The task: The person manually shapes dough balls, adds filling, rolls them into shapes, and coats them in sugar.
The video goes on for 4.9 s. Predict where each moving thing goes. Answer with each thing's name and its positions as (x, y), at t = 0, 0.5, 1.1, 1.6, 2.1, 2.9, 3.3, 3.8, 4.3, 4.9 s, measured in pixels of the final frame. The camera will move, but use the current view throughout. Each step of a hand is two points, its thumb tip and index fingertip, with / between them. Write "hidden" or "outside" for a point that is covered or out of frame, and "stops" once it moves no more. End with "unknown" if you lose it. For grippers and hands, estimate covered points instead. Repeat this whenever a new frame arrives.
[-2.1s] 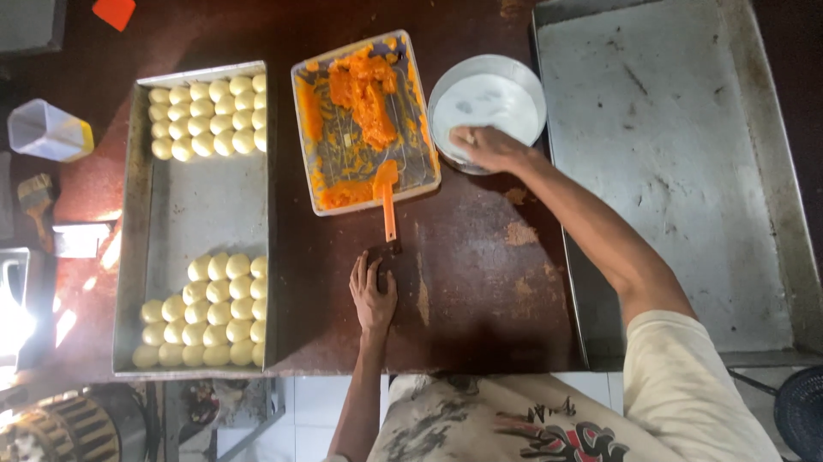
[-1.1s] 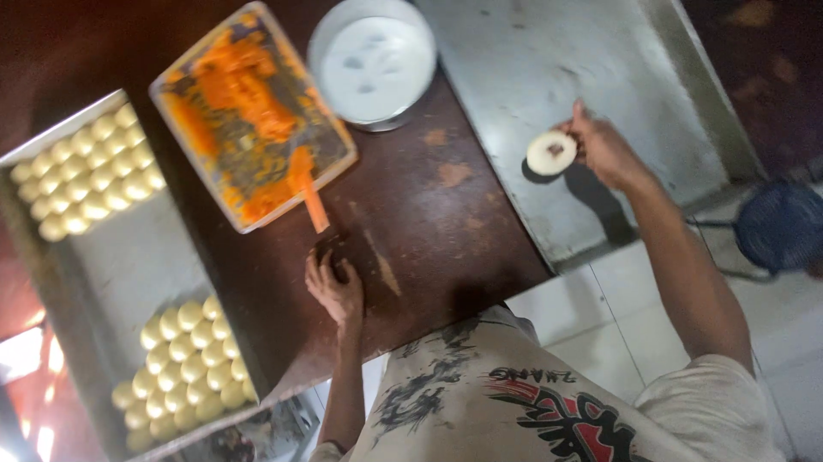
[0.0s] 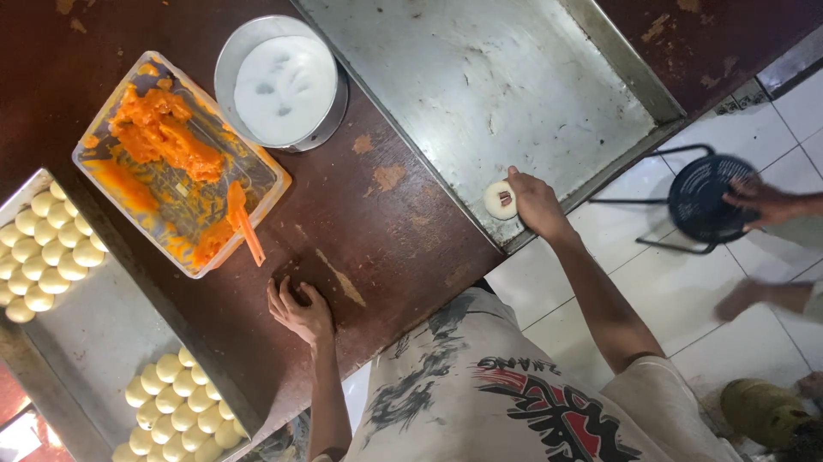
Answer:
sugar-coated dough ring: (502, 199) (505, 196) (439, 208) stops
pale yellow dough piece: (138, 391) (138, 391) (138, 391) (138, 391) (138, 391) (143, 384) (74, 412) outside (102, 419) (239, 359)
left hand: (301, 285)/(286, 279) (303, 288)/(288, 280) (307, 296)/(292, 288) (292, 340)/(284, 323) (314, 363)/(295, 340) (276, 367)/(304, 342) (295, 359)/(290, 338) (291, 356)/(277, 341) (167, 405)/(169, 385) (226, 332)/(256, 346)
right hand: (513, 167)/(506, 183) (509, 177)/(510, 175) (386, 234)/(386, 210) (241, 320)/(230, 301) (149, 364)/(135, 348) (167, 380)/(139, 370) (97, 410)/(75, 399) outside (131, 404)/(120, 384) (249, 361)/(235, 339)

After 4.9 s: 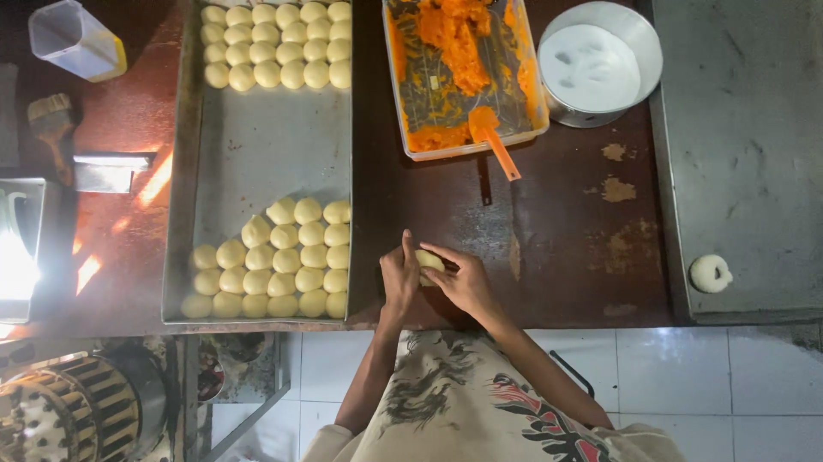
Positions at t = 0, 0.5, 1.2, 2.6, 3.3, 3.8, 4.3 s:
pale yellow dough piece: (428, 266) (478, 259) (475, 273) (474, 257) (470, 256) stops
orange plastic spatula: (492, 140) (492, 140) (492, 140) (492, 140) (492, 140) (488, 139) (480, 119)
left hand: (407, 234)/(408, 264) (447, 219)/(452, 253) (448, 219)/(436, 245) (490, 286)/(457, 238) (476, 268)/(442, 229) (503, 288)/(478, 240) (490, 279)/(466, 232)
right hand: (422, 273)/(422, 247) (488, 261)/(472, 229) (487, 272)/(472, 267) (483, 291)/(460, 262) (518, 212)/(520, 182) (492, 141)/(474, 157) (489, 135)/(480, 141)

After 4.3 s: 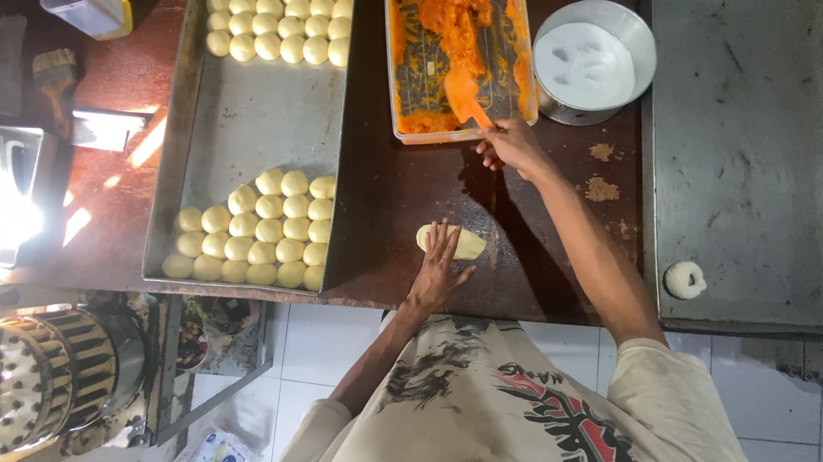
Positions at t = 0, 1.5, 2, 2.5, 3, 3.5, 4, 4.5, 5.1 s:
orange plastic spatula: (475, 109) (437, 132) (440, 142) (474, 211) (488, 236) (483, 251) (474, 253) (486, 256) (505, 263)
left hand: (477, 272)/(457, 225) (460, 269)/(432, 230) (451, 263)/(429, 231) (430, 253)/(417, 226) (428, 249)/(423, 225) (424, 255)/(426, 232) stops
right hand: (485, 130)/(478, 136) (448, 137)/(449, 148) (471, 166)/(461, 172) (517, 235)/(507, 226) (530, 260)/(524, 251) (522, 272)/(511, 260) (511, 277)/(499, 262) (523, 286)/(514, 271) (540, 300)/(530, 279)

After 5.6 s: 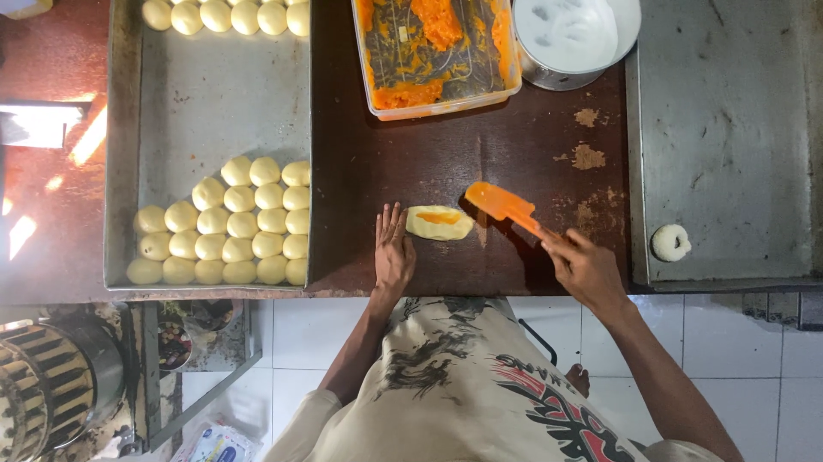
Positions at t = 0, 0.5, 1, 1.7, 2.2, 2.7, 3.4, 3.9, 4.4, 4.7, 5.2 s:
orange plastic spatula: (513, 210) (485, 97) (482, 88) stops
left hand: (402, 235)/(404, 210) (402, 233)/(404, 209) (404, 219)/(406, 200) (421, 210)/(428, 207) (424, 213)/(430, 209) (428, 208)/(426, 204) (410, 221)/(421, 211) (414, 255)/(427, 233) (428, 254)/(433, 228) (422, 257)/(432, 231) (422, 244)/(427, 221)
right hand: (549, 252)/(539, 234) (502, 134)/(507, 109) (474, 195)/(462, 182) (457, 221)/(453, 215) (454, 221)/(452, 215) (449, 211)/(451, 208) (461, 216)/(452, 207) (468, 260)/(450, 232) (446, 261)/(441, 230) (445, 265)/(440, 230) (441, 257)/(440, 224)

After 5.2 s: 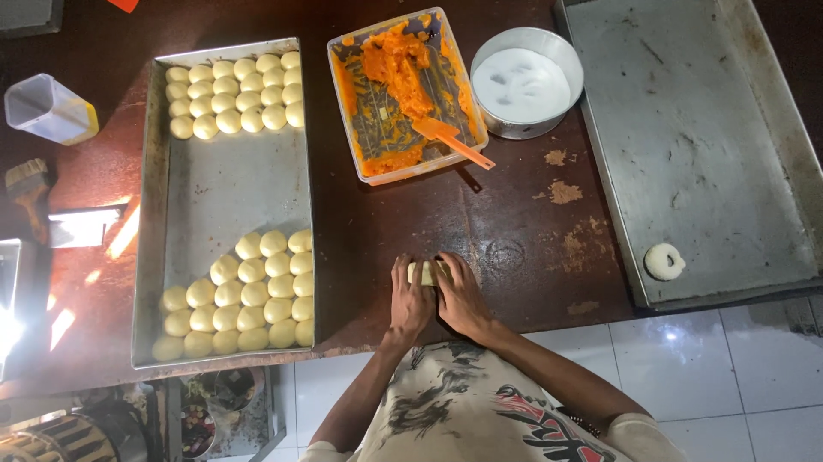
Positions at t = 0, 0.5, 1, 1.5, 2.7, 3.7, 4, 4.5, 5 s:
pale yellow dough piece: (428, 272) (432, 273) (433, 273) (431, 283) (440, 240) (436, 245) (435, 264) (442, 286) (439, 270)
left hand: (421, 283)/(422, 261) (426, 294)/(426, 270) (430, 308)/(429, 281) (430, 294)/(426, 271) (428, 257)/(424, 233) (447, 227)/(438, 195) (447, 256)/(440, 225) (444, 313)/(440, 278) (445, 268)/(421, 239)
right hand: (440, 293)/(435, 262) (437, 305)/(436, 272) (449, 312)/(439, 283) (441, 302)/(437, 272) (458, 248)/(452, 223) (423, 220)/(443, 189) (425, 253)/(444, 219) (443, 319)/(451, 276) (439, 278)/(453, 243)

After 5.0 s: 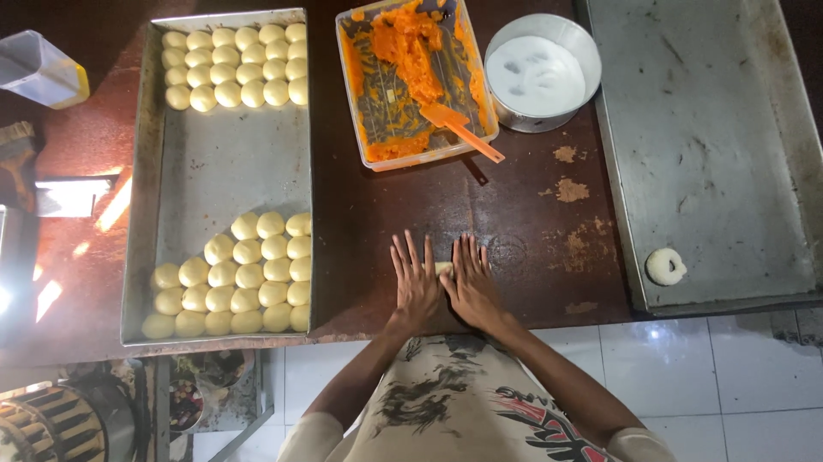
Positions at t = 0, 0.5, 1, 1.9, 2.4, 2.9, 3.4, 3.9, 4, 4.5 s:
pale yellow dough piece: (442, 268) (436, 241) (440, 266) (437, 240) (443, 258) (441, 288) (436, 258) stops
left hand: (448, 267)/(425, 236) (432, 211)/(412, 181) (436, 277)/(418, 243) (419, 212)/(401, 182) (419, 261)/(408, 231) (423, 304)/(409, 273) (409, 232)/(392, 207) stops
right hand: (442, 277)/(457, 242) (434, 211)/(456, 175) (444, 272)/(464, 232) (453, 211)/(481, 179) (457, 259)/(480, 223) (460, 310)/(481, 271) (455, 244)/(486, 214) (458, 240)/(480, 207) stops

